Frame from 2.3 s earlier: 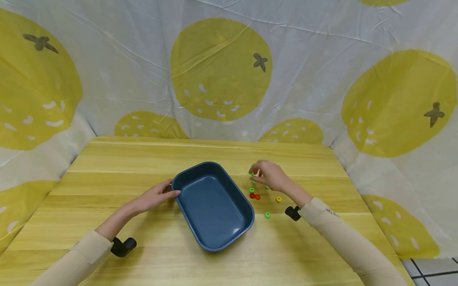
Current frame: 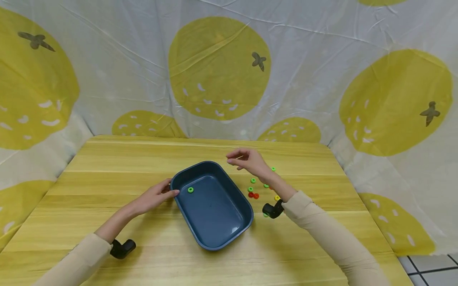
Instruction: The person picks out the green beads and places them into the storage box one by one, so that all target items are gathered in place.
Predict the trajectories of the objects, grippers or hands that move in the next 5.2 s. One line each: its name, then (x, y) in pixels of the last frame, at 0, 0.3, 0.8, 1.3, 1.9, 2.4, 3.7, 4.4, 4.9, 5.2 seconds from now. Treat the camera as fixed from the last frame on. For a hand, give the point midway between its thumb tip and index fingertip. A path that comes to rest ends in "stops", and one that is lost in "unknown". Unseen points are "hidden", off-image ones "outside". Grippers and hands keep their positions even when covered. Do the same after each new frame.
green ring bead: (253, 180) (253, 180) (253, 180) (254, 182) (251, 168) (229, 156) (197, 187) stops
right hand: (223, 160) (244, 162) (249, 178) (249, 184) (246, 170) (225, 157) (190, 184) (201, 162) (238, 162) (247, 182)

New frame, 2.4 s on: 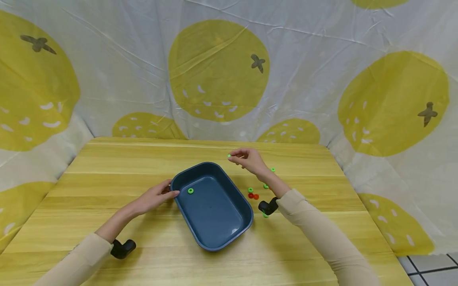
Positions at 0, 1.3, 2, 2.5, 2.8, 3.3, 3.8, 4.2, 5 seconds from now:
green ring bead: (229, 156) (196, 188) stops
green ring bead: (250, 190) (250, 190) (250, 190) (250, 190) (250, 190) (250, 190) (251, 184) (252, 170) (214, 159)
right hand: (224, 158) (190, 185) (201, 163) (237, 163) (247, 182) (245, 192) (245, 186) (247, 171) (209, 160)

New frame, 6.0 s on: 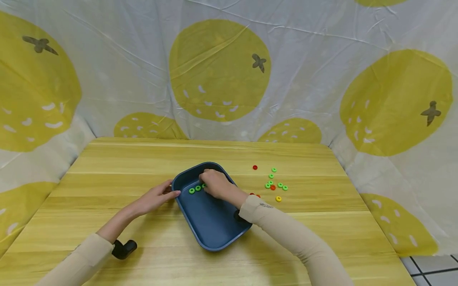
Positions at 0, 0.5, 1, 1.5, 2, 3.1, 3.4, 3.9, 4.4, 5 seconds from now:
green ring bead: (268, 186) (268, 186) (268, 186) (268, 186) (268, 186) (260, 168) (247, 162) (215, 156) (208, 181) (210, 182)
right hand: (196, 184) (189, 174) (207, 162) (238, 167) (262, 187) (255, 167) (242, 162) (210, 157) (200, 180) (199, 180)

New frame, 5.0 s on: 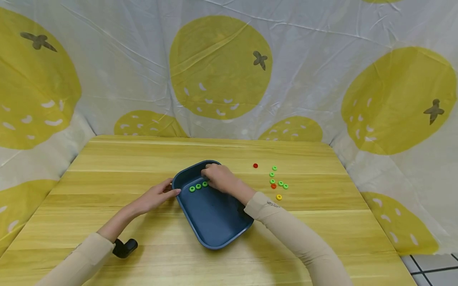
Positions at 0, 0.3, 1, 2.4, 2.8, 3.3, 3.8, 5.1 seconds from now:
green ring bead: (272, 181) (272, 181) hidden (270, 177) (265, 160) (241, 156) (215, 152) (190, 198)
right hand: (200, 179) (193, 167) (222, 153) (264, 179) (260, 160) (237, 155) (210, 152) (181, 187)

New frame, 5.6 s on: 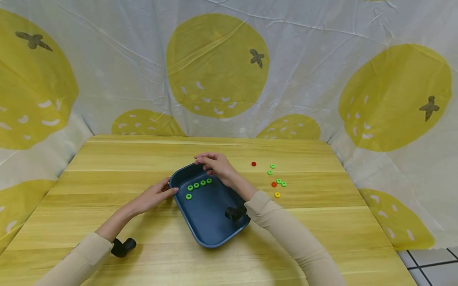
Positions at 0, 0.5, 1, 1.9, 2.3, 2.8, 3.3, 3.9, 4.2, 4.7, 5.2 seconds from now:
green ring bead: (270, 172) (270, 172) (270, 172) (270, 172) (265, 160) (240, 150) (201, 154) (195, 193) stops
right hand: (191, 159) (222, 153) (253, 163) (264, 173) (260, 160) (235, 150) (194, 156) (187, 195) (187, 195) (183, 175) (196, 164)

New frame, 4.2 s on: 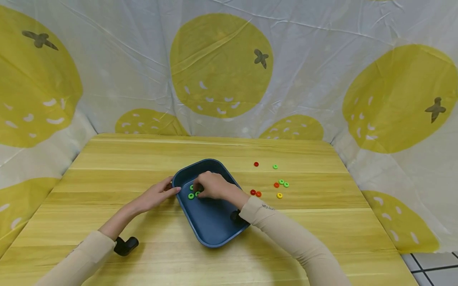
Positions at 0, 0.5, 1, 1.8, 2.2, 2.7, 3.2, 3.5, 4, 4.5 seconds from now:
green ring bead: (281, 182) (281, 182) (281, 182) (281, 182) (281, 182) (282, 181) (274, 170) (264, 163) (224, 157) (202, 182)
right hand: (190, 194) (185, 174) (199, 164) (251, 160) (269, 171) (277, 183) (268, 170) (259, 162) (219, 157) (195, 182)

